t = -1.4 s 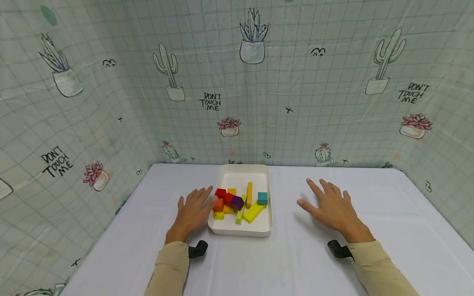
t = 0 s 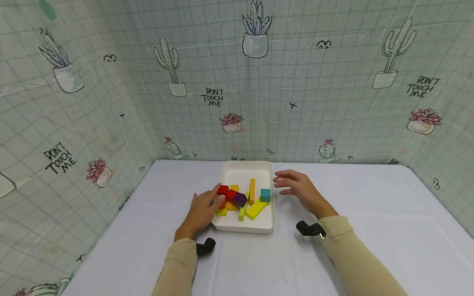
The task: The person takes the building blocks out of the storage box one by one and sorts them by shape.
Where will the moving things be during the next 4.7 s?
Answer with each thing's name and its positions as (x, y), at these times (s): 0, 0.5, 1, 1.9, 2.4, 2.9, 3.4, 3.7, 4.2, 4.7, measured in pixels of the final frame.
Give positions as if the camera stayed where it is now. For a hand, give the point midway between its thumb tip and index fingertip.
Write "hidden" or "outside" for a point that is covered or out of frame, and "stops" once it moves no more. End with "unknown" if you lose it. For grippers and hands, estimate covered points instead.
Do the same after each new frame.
teal cube block: (265, 195) (265, 195) (265, 195) (265, 196) (262, 191) (264, 183) (271, 181) (276, 180) (284, 181) (289, 185)
right hand: (278, 176) (267, 182) (266, 186) (263, 192) (262, 185) (266, 178) (271, 176) (277, 176) (286, 176) (291, 180)

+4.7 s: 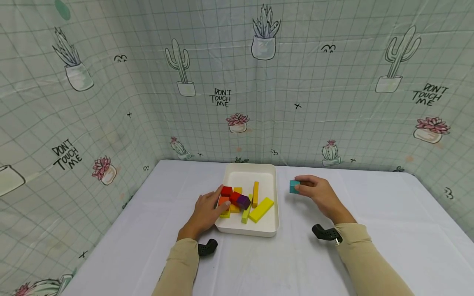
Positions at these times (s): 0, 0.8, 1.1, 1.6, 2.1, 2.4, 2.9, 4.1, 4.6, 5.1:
right hand: (295, 182) (295, 186) (295, 186) (293, 187) (294, 188) (293, 187) (294, 188) (296, 174) (288, 171) (271, 175)

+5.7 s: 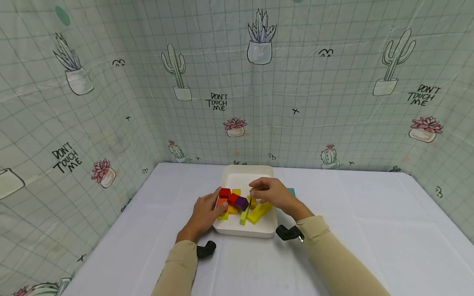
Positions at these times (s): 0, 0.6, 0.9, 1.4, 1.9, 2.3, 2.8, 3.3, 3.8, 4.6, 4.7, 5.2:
purple cube block: (241, 203) (241, 203) (241, 203) (241, 203) (240, 203) (241, 203) (241, 202) (246, 195) (254, 188) (266, 186) (268, 187) (282, 188)
right hand: (252, 190) (243, 197) (244, 199) (244, 200) (244, 201) (243, 202) (244, 201) (248, 193) (256, 186) (268, 182) (271, 183) (285, 184)

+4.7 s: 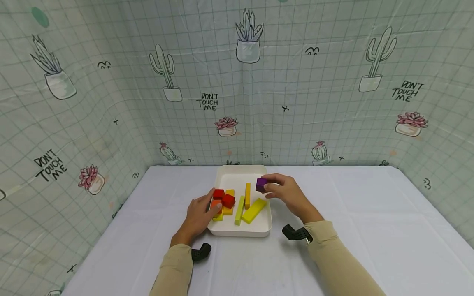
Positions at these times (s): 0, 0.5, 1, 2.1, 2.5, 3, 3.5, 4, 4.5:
purple cube block: (261, 185) (275, 186) (289, 186) (297, 187) (296, 189) (294, 191) stops
right hand: (264, 181) (277, 182) (291, 182) (300, 184) (299, 185) (297, 186) stops

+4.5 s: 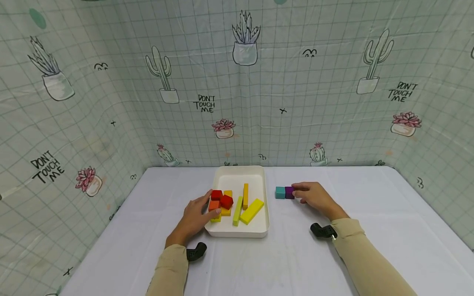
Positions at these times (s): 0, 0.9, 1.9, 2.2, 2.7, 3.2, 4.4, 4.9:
right hand: (293, 188) (289, 176) (256, 180) (251, 180) (243, 183) (236, 189) (231, 194) (228, 196)

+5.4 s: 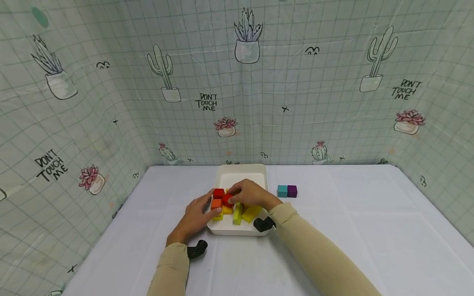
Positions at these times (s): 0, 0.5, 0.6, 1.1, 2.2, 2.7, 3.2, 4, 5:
red cube block: (227, 201) (228, 201) (228, 201) (229, 198) (242, 188) (249, 186) (256, 186) (278, 184) (293, 184)
right hand: (230, 197) (230, 199) (231, 199) (231, 197) (242, 186) (251, 183) (258, 182) (279, 180) (294, 178)

